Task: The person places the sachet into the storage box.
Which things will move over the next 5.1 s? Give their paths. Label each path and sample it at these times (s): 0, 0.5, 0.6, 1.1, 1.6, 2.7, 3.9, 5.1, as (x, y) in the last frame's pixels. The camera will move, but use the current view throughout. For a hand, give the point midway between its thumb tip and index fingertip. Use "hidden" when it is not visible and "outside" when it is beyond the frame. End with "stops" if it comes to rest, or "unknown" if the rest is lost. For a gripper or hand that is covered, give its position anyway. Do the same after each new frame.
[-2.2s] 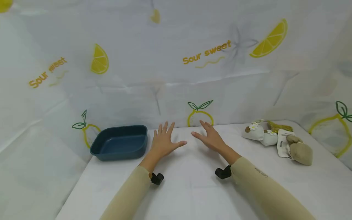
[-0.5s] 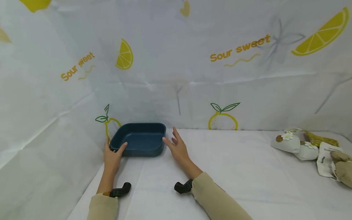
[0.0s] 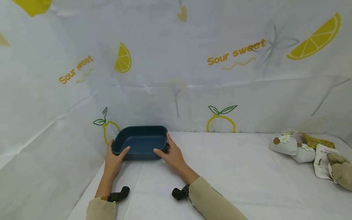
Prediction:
dark blue storage box: (140, 142) (140, 143) (140, 143) (142, 142) (145, 143) (167, 143) (201, 142) (229, 143)
left hand: (122, 144) (123, 144) (123, 144) (124, 145) (127, 145) (151, 145) (184, 143) (211, 145)
right hand: (165, 141) (165, 142) (165, 142) (166, 143) (168, 144) (193, 143) (229, 143) (262, 146)

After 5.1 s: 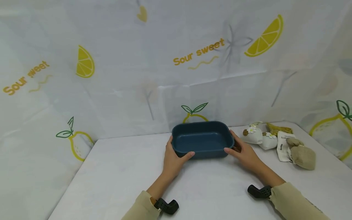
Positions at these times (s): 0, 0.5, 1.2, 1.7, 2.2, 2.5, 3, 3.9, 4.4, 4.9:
white sachet with flower and round tag: (252, 134) (252, 134) (252, 134) (252, 134) (252, 134) (252, 134) (245, 133) (247, 124) (229, 128) (218, 138)
right hand: (232, 139) (235, 139) (235, 139) (245, 132) (246, 130) (244, 131) (245, 135) (244, 124) (227, 129) (215, 139)

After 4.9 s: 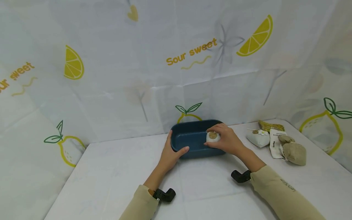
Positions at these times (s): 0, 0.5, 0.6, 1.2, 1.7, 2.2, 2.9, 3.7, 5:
pale blue sachet with flower: (259, 139) (259, 139) (259, 139) (259, 139) (259, 139) (259, 139) (259, 137) (258, 136) (247, 141)
right hand: (210, 139) (210, 140) (210, 141) (207, 139) (207, 142) (214, 131) (249, 129) (251, 137) (243, 140)

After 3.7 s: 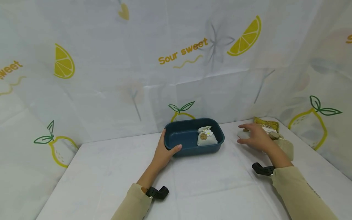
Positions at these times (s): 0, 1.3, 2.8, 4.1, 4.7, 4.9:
pale blue sachet with flower: (247, 133) (236, 138) (237, 132) (195, 120) (191, 133) (191, 133)
right hand: (242, 135) (234, 137) (236, 132) (194, 121) (192, 136) (192, 136)

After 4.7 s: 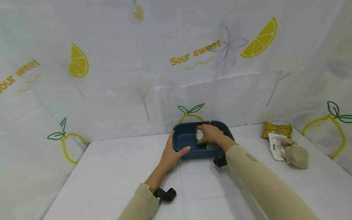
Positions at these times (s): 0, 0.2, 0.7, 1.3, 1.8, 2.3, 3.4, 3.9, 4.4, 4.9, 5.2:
beige burlap sachet: (296, 156) (296, 156) (296, 156) (296, 156) (296, 156) (296, 156) (295, 154) (298, 152) (293, 144) (271, 130) (252, 125)
right hand: (200, 138) (200, 138) (204, 128) (230, 127) (263, 137) (282, 140) (287, 151) (292, 149) (288, 141) (266, 128) (248, 122)

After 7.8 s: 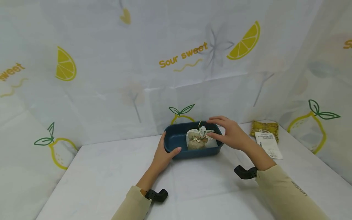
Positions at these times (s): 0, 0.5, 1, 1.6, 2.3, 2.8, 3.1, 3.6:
flat white printed sachet: (268, 145) (268, 145) (268, 145) (266, 145) (265, 151) stops
right hand: (212, 129) (241, 131) (263, 141) (266, 146) (264, 149) (262, 151) (265, 147) (268, 142)

